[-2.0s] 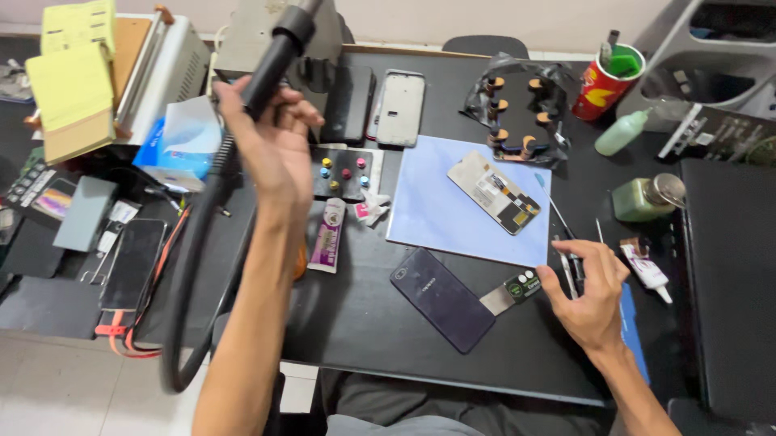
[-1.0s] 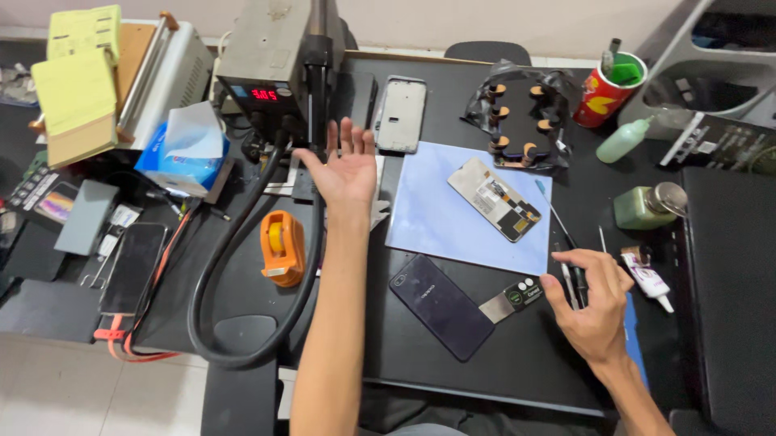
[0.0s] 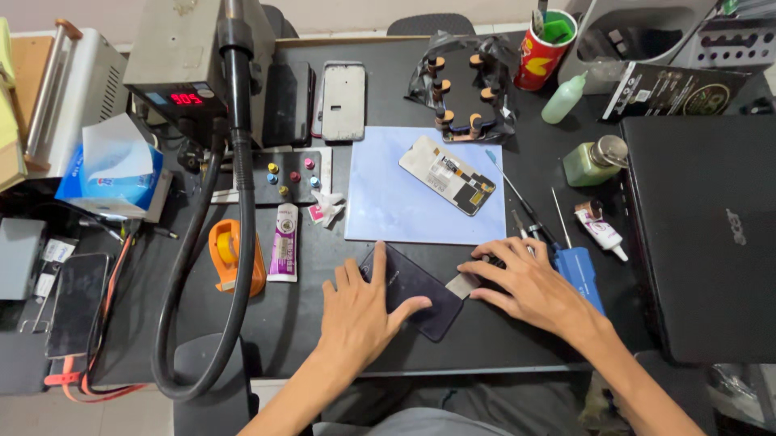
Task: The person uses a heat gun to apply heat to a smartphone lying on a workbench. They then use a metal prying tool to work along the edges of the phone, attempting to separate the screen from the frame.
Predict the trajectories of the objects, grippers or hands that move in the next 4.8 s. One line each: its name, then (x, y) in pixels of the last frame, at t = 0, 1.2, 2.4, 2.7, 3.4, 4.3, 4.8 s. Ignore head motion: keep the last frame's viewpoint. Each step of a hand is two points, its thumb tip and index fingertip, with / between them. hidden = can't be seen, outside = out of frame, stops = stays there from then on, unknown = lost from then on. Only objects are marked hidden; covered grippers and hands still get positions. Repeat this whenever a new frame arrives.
dark purple Oppo smartphone: (412, 292) (422, 297) (426, 299) (428, 299) (438, 298) (432, 288) (437, 295)
metal prying tool with black handle: (475, 275) (488, 321) (484, 320) (486, 320) (491, 317) (488, 310) (492, 322)
left hand: (425, 304)/(374, 245) (420, 363)/(425, 263) (411, 366)/(426, 272) (414, 365)/(429, 273) (447, 355)/(439, 272) (447, 353)/(458, 331) (449, 359)/(464, 338)
right hand: (473, 297)/(464, 270) (487, 337)/(483, 307) (478, 337)/(483, 308) (479, 335)/(485, 307) (483, 332)/(491, 305) (479, 325)/(486, 296) (482, 338)/(490, 309)

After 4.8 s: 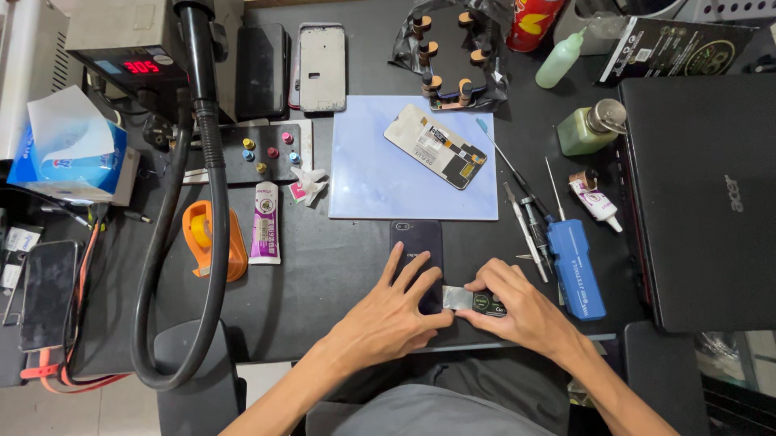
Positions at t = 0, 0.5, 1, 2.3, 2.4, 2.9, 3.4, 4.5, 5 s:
black heat gun with hose: (199, 46) (199, 46) (199, 46) (199, 46) (199, 46) outside (180, 96) (394, 188) (426, 211)
dark purple Oppo smartphone: (416, 275) (418, 273) (418, 276) (393, 283) stops
metal prying tool with black handle: (474, 300) (476, 301) (477, 298) (482, 298) (478, 298) (465, 297) (458, 298) stops
left hand: (430, 339)/(444, 318) (433, 335)/(445, 319) (431, 339)/(446, 321) (239, 114)/(226, 111) (194, 93)/(165, 83) outside outside/(79, 53) (393, 188)/(412, 171) (431, 213)/(442, 215)
right hand: (464, 316)/(472, 287) (468, 317)/(474, 289) (470, 315)/(477, 286) (472, 326)/(472, 277) (469, 329)/(470, 281) (459, 326)/(463, 271) (528, 292)/(551, 255) (505, 278)/(521, 247) (458, 322)/(463, 276)

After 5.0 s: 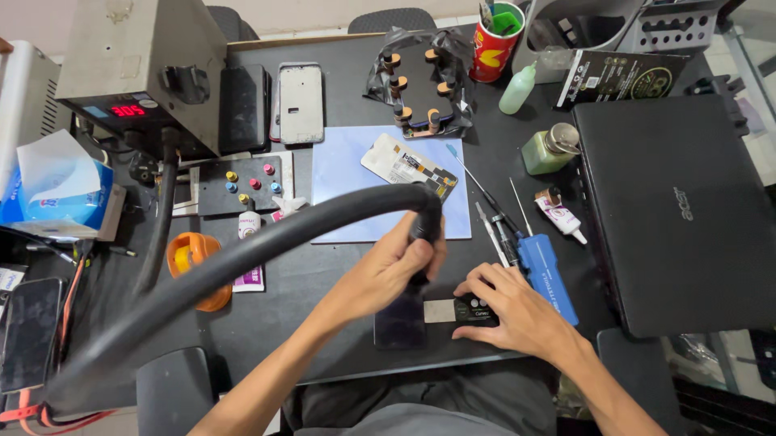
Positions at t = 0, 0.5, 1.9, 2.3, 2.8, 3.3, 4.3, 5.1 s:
black heat gun with hose: (424, 236) (425, 238) (395, 242) (423, 248) (414, 244) (381, 210) (392, 228) (383, 264)
metal prying tool with black handle: (457, 311) (456, 310) (451, 312) (440, 314) stops
left hand: (431, 239)/(440, 240) (426, 248)/(442, 248) (385, 242)/(418, 239) (427, 254)/(436, 257) (409, 241)/(434, 240) (374, 214)/(399, 201) (390, 240)/(412, 234) (388, 275)/(397, 280)
right hand: (459, 337)/(461, 294) (451, 326)/(465, 298) (451, 335)/(458, 292) (466, 316)/(472, 286) (469, 303)/(473, 281) (465, 303)/(471, 281) (460, 319)/(468, 297) (452, 317)/(457, 294)

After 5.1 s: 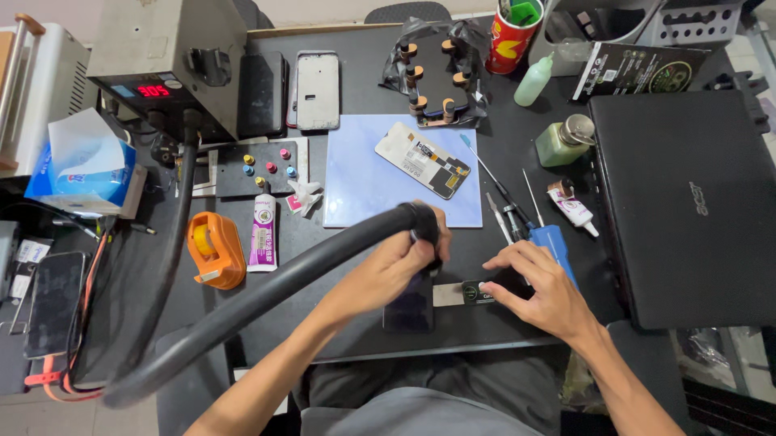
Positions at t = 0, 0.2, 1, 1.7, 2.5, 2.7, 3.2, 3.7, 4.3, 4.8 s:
black heat gun with hose: (426, 234) (415, 206) (484, 252) (469, 243) (434, 222) (415, 203) (447, 240) (418, 203) (434, 226) (449, 247)
left hand: (434, 241)/(440, 248) (421, 208)/(433, 201) (487, 270)/(489, 269) (473, 267)/(472, 267) (443, 230)/(446, 239) (418, 210)/(431, 199) (449, 243)/(462, 244) (422, 210)/(438, 197) (444, 232)/(452, 230) (453, 258)/(461, 269)
right hand: (485, 290)/(491, 268) (484, 288)/(490, 267) (505, 274)/(507, 260) (499, 279)/(504, 261) stops

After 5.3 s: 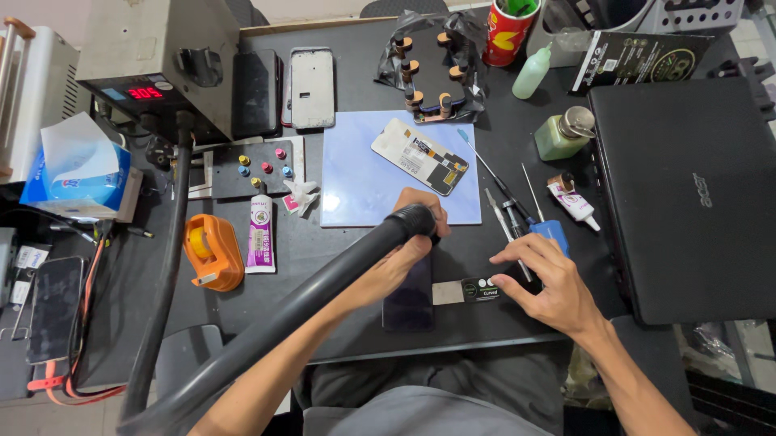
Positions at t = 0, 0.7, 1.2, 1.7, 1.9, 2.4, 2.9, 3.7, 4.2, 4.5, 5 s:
black heat gun with hose: (418, 225) (419, 226) (446, 248) (282, 74) (179, 59) (163, 46) (161, 75) stops
dark purple Oppo smartphone: (407, 279) (407, 279) (407, 279) (407, 279) (407, 279) (407, 279) (407, 279) (407, 279) (394, 285) stops
metal prying tool with black handle: (466, 291) (466, 291) (466, 291) (466, 291) (466, 291) (466, 291) (466, 291) (462, 303) (454, 299) (450, 294) (448, 282)
left hand: (436, 237)/(442, 219) (433, 237)/(440, 222) (452, 259)/(456, 269) (268, 110)/(266, 77) (150, 86)/(157, 45) (135, 95)/(151, 55) (165, 175)/(193, 130) (379, 94)/(384, 81) (432, 325)/(379, 270) (421, 329)/(371, 273) (420, 330)/(375, 278)
right hand: (494, 280)/(499, 261) (495, 280)/(499, 261) (495, 278)/(499, 259) (496, 274)/(501, 255) (495, 273)/(497, 253) (487, 270)/(488, 250) (483, 289)/(487, 268) (466, 331)/(473, 292) (444, 315)/(454, 287) (436, 307)/(446, 282) (436, 295)/(444, 268)

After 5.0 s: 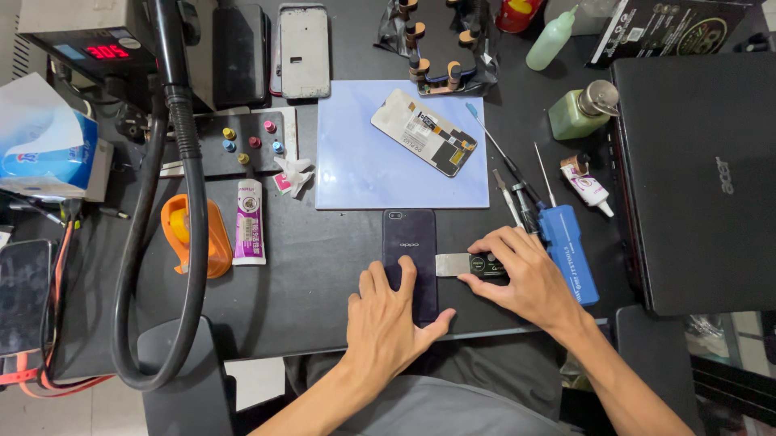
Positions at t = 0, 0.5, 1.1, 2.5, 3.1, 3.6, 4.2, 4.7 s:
dark purple Oppo smartphone: (410, 264) (410, 265) (407, 266) (406, 268) (406, 269) (406, 270) (382, 251) (386, 253)
metal prying tool with black handle: (469, 264) (471, 261) (470, 256) (474, 246) (475, 245) (476, 245) (471, 266) (472, 266)
left hand: (450, 315)/(402, 262) (440, 315)/(403, 265) (438, 316)/(405, 268) (428, 323)/(402, 273) (424, 325)/(403, 275) (419, 328)/(406, 279) (371, 291)/(367, 219) (384, 290)/(372, 229)
right hand: (467, 280)/(477, 252) (468, 277)/(477, 250) (465, 269)/(480, 244) (466, 258)/(482, 234) (467, 256)/(484, 236) (467, 257)/(486, 238) (468, 279)/(480, 253) (471, 281)/(480, 255)

